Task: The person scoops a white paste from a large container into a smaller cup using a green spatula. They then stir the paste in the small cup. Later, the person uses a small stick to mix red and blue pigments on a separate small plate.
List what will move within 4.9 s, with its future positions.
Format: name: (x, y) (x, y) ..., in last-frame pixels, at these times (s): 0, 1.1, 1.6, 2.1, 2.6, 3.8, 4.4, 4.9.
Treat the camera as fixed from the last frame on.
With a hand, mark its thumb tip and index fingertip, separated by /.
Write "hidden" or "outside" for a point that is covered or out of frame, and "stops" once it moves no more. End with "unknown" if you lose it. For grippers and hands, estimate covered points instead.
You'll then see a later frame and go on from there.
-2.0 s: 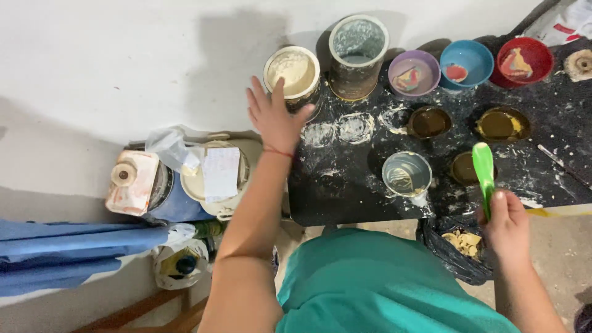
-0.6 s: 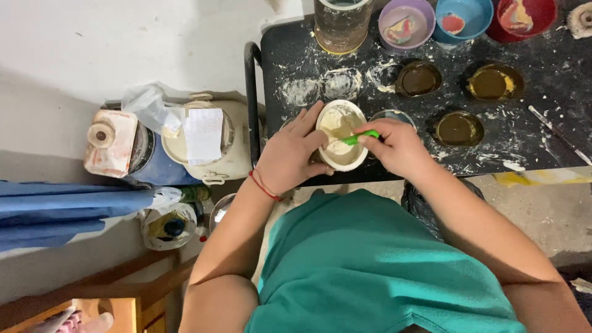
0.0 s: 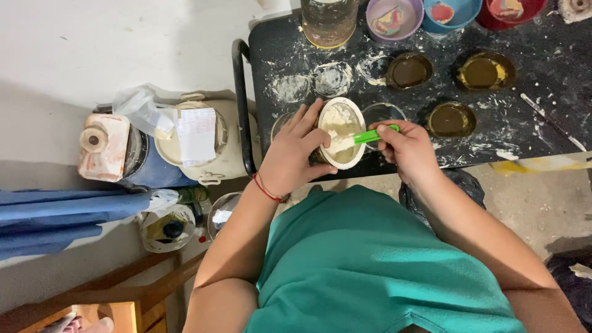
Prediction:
green-handled spatula: (363, 138) (345, 132) (355, 143) (422, 119) (414, 126) (391, 124) (407, 127) (390, 119)
right hand: (381, 126)/(375, 126) (350, 136)/(346, 128) (370, 132)/(366, 130) (450, 113)/(443, 113) (433, 143)/(428, 128) (417, 116)/(411, 110) (422, 131)/(420, 123) (414, 123)/(409, 111)

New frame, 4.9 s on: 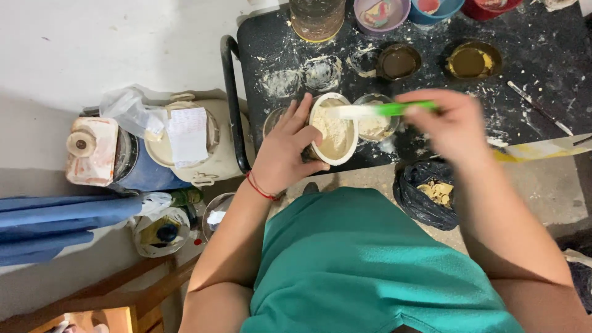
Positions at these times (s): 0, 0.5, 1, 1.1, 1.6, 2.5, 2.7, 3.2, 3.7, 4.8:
tall white-rimmed powder jar: (326, 130) (327, 133) (328, 133) (327, 131) (322, 127) (328, 134) (327, 133) (327, 129) (319, 127) (255, 10)
green-handled spatula: (384, 110) (339, 142) (362, 130) (379, 121) (396, 124) (335, 147) (342, 139) (391, 114) (398, 122) (391, 129)
left hand: (330, 166)/(320, 143) (329, 168)/(319, 147) (329, 168)/(321, 146) (330, 167)/(321, 146) (330, 163)/(317, 141) (331, 169)/(320, 149) (330, 168)/(319, 149) (330, 166)/(320, 142) (326, 162)/(312, 140) (262, 33)/(239, 24)
right hand: (408, 113)/(402, 101) (350, 136)/(344, 131) (382, 124)/(377, 119) (404, 115)/(397, 110) (401, 132)/(398, 123) (338, 143)/(333, 138) (356, 132)/(351, 127) (423, 107)/(416, 102) (409, 130)/(402, 120) (392, 116)/(392, 116)

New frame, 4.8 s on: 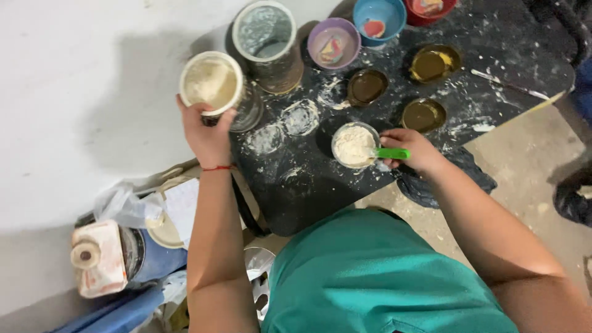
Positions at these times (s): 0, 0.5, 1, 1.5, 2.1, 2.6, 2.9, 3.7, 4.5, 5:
green-handled spatula: (384, 153) (380, 159) (380, 159) (380, 159) (380, 159) (380, 159) (380, 159) (380, 159) (392, 132) (388, 149)
purple bowl: (334, 43) (334, 43) (340, 48) (392, 100) (393, 110) (392, 111) (392, 108) (335, 43) stops
left hand: (233, 110)/(210, 109) (253, 131)/(219, 114) (342, 164)/(329, 149) (340, 167)/(325, 147) (344, 182)/(328, 159) (345, 186)/(330, 162) (345, 187)/(330, 165) (324, 213)/(310, 197) (373, 171)/(340, 124) (377, 165)/(344, 121)
right hand: (380, 140)/(379, 137) (358, 72)/(350, 47) (359, 74)/(365, 63) (415, 125)/(420, 111) (415, 132)/(421, 122) (412, 131)/(419, 122) (413, 129)/(417, 119) (342, 67)/(348, 60) (387, 142)/(382, 129) (384, 155)/(375, 151)

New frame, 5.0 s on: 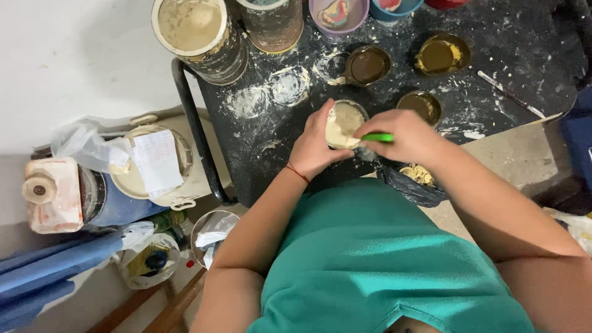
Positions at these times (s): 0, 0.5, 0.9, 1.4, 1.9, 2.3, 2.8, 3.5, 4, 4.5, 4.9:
green-handled spatula: (369, 138) (369, 125) (369, 121) (369, 120) (369, 127) (368, 119) (364, 127) (360, 142) stops
purple bowl: (339, 9) (339, 9) (339, 9) (339, 9) (339, 9) (339, 9) (339, 9) (339, 8) (381, 71) (383, 99) (381, 99)
left hand: (355, 152)/(331, 98) (354, 149)/(332, 103) (351, 148)/(332, 104) (352, 149)/(331, 103) (353, 150)/(330, 102) (353, 153)/(329, 103) (348, 150)/(334, 109) (302, 188)/(289, 161) (325, 183)/(315, 154) (333, 183)/(323, 153) (330, 185)/(320, 156)
right hand: (364, 144)/(355, 138) (357, 136)/(354, 128) (359, 131)/(354, 127) (360, 129)/(355, 123) (361, 132)/(354, 130) (361, 128)/(353, 123) (357, 132)/(348, 126) (344, 39)/(350, 32) (385, 102)/(399, 90) (398, 126)/(411, 114) (397, 124)/(408, 114)

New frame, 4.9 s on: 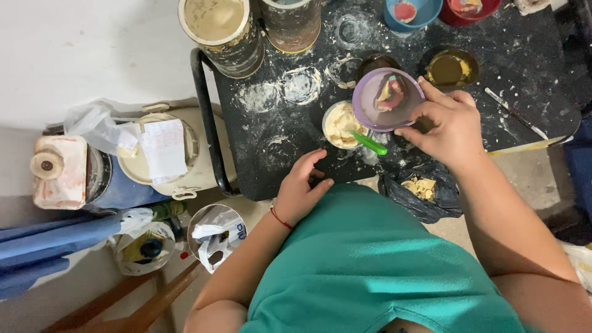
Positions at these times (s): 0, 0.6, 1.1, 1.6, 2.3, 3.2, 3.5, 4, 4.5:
green-handled spatula: (364, 141) (364, 141) (364, 141) (370, 140) (365, 115) (362, 116) (372, 137) (363, 139) (382, 111)
purple bowl: (388, 99) (388, 60) (357, 21) stops
left hand: (332, 180)/(324, 151) (325, 182)/(318, 152) (307, 185)/(297, 160) (354, 154)/(336, 96) (355, 151)/(338, 99) (354, 148)/(337, 100) (354, 148)/(338, 100) (357, 145)/(337, 97) (349, 152)/(328, 99)
right hand: (402, 127)/(414, 117) (394, 89)/(408, 81) (359, 50)/(380, 46) (366, 143)/(356, 130) (355, 119)/(349, 115) (348, 120)/(345, 115) (362, 141)/(357, 136) (350, 141)/(351, 135) (393, 97)/(382, 102)

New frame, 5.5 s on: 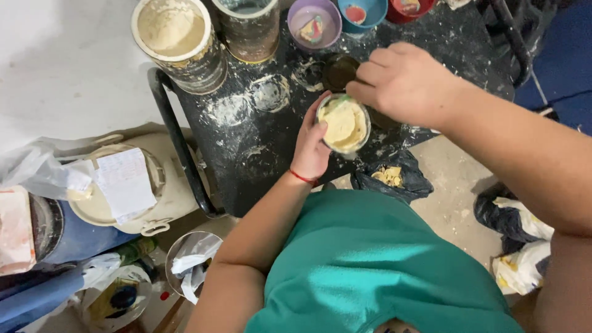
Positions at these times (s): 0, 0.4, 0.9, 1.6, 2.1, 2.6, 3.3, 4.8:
green-handled spatula: (340, 105) (344, 125) (340, 130) (338, 131) (343, 115) (346, 129) (422, 111) (384, 106)
small clear mixing cup: (342, 124) (324, 119) (319, 120) (327, 122) (332, 129) (337, 122) (390, 121) (383, 128)
left hand: (325, 125)/(330, 96) (303, 105)/(304, 91) (291, 108)/(302, 94) (300, 107)/(315, 98) (306, 109)/(324, 102) (312, 105)/(327, 96) (356, 111)/(374, 95) (373, 116)/(373, 98)
right hand: (360, 86)/(359, 89) (354, 127)/(370, 130) (351, 127)/(360, 132) (359, 130)/(363, 134) (363, 114)/(370, 115) (362, 125)/(368, 137) (441, 108)/(434, 106) (426, 99)/(400, 87)

